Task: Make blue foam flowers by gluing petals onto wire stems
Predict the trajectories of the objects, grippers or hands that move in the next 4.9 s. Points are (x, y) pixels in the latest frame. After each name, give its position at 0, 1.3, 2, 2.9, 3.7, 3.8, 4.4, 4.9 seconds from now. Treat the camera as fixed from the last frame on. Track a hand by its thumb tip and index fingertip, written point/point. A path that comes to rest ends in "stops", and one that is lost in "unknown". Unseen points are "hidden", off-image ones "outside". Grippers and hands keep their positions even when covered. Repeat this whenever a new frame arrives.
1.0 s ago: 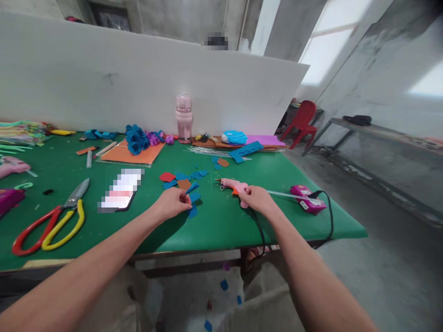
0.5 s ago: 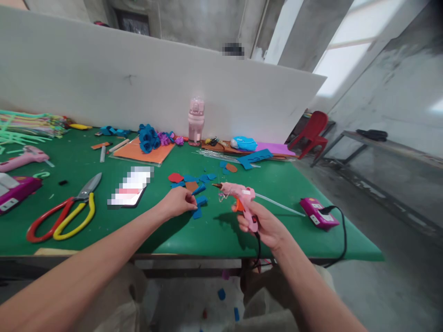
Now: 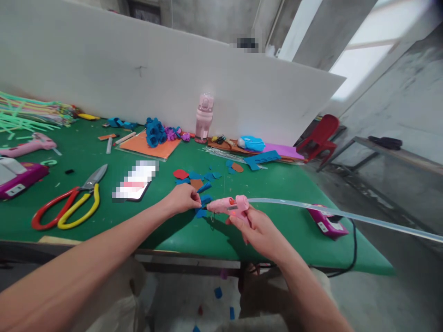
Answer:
pink hot glue gun: (233, 207) (225, 208) (225, 209) (226, 208) (229, 207) (229, 207) (231, 208) (258, 198)
right hand: (232, 216)/(228, 219) (227, 218)/(226, 222) (227, 217)/(226, 223) (227, 217)/(227, 222) (231, 215)/(230, 219) (231, 215)/(230, 220) (233, 216)/(233, 222) (254, 202)/(251, 208)

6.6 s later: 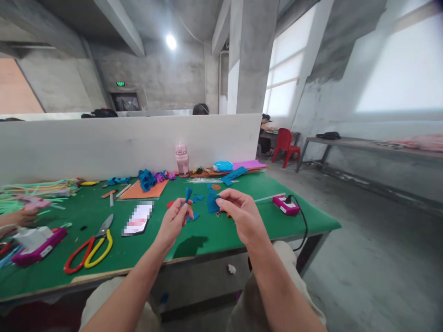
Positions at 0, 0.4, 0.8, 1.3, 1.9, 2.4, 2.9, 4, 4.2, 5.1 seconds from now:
blue foam flower on wire stem: (188, 194) (192, 202) (194, 205) (194, 208) (197, 204) (199, 206) (200, 205) (204, 206) (205, 206) (199, 205)
blue foam petal: (213, 200) (214, 198) (209, 199) (209, 199) (205, 202) (205, 204) (204, 203) (206, 201) (207, 201) (213, 198)
left hand: (189, 204)/(191, 204) (196, 212)/(192, 216) (199, 216)/(197, 219) (201, 218)/(200, 220) (202, 219)/(201, 218) (205, 220)/(202, 219) (205, 221)/(202, 220) (204, 220)/(203, 223) (204, 221)/(203, 223) (203, 220)/(202, 218)
right hand: (216, 199)/(217, 202) (217, 194)/(220, 198) (213, 198)/(214, 201) (214, 197)/(213, 202) (212, 201)/(209, 204) (210, 202)/(206, 207) (209, 203)/(205, 207) (210, 202)/(208, 207) (211, 202)/(208, 207) (217, 198)/(215, 202)

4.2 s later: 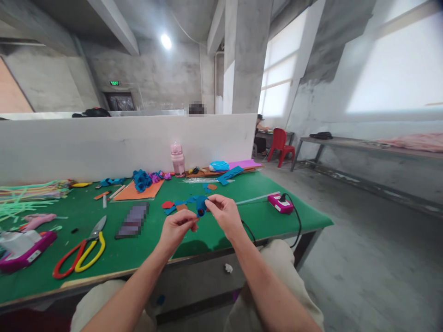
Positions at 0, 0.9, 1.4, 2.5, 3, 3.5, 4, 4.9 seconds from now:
blue foam flower on wire stem: (200, 206) (194, 204) (198, 205) (198, 205) (195, 203) (195, 203) (194, 202) (190, 205)
left hand: (200, 220)/(198, 223) (199, 219)/(197, 218) (200, 221)/(200, 219) (201, 220)/(199, 220) (198, 219)/(197, 219) (199, 219)/(199, 220) (199, 218)/(198, 219) (187, 211)/(188, 209)
right hand: (206, 202)/(204, 206) (212, 197)/(211, 202) (205, 202)/(202, 207) (204, 201)/(201, 209) (195, 214)/(194, 208) (195, 214)/(193, 212) (194, 212)/(192, 207) (192, 215)/(192, 213)

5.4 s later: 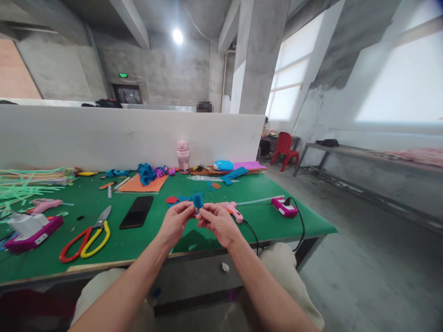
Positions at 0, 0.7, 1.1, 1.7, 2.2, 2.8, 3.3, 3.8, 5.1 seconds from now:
left hand: (196, 207)/(198, 207) (197, 209)/(194, 209) (197, 209)/(195, 207) (190, 203)/(190, 203) (185, 200)/(187, 195) (198, 209)/(197, 206) (198, 208)/(197, 205) (197, 208)/(196, 205) (196, 207)/(195, 210)

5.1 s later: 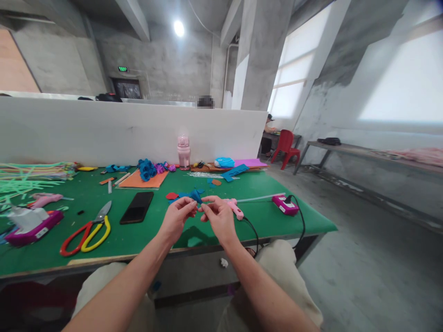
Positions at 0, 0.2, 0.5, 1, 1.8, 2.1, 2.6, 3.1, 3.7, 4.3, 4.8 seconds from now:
pink hot glue gun: (233, 206) (233, 206) (233, 206) (233, 206) (233, 206) (233, 206) (233, 206) (233, 206) (228, 203) (225, 184) (216, 193)
blue foam flower on wire stem: (196, 196) (197, 197) (196, 197) (198, 196) (186, 195) (192, 196) (195, 196) (192, 196) (193, 195) (187, 193) (186, 192)
right hand: (203, 205)/(201, 201) (203, 205)/(201, 201) (203, 205)/(201, 201) (204, 203)/(203, 199) (205, 205)/(205, 201) (201, 206)/(199, 206) (201, 206)/(199, 208) (236, 195)/(233, 198) (231, 209)/(234, 207) (229, 190)/(222, 189) (220, 204)/(216, 199)

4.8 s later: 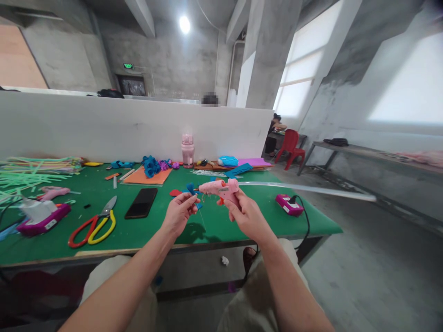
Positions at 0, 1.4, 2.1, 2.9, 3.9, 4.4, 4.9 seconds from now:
right hand: (226, 201)/(221, 196) (223, 203)/(217, 195) (223, 203)/(216, 200) (222, 204)/(216, 202) (224, 204)/(218, 205) (224, 205)/(219, 209) (227, 202)/(222, 200)

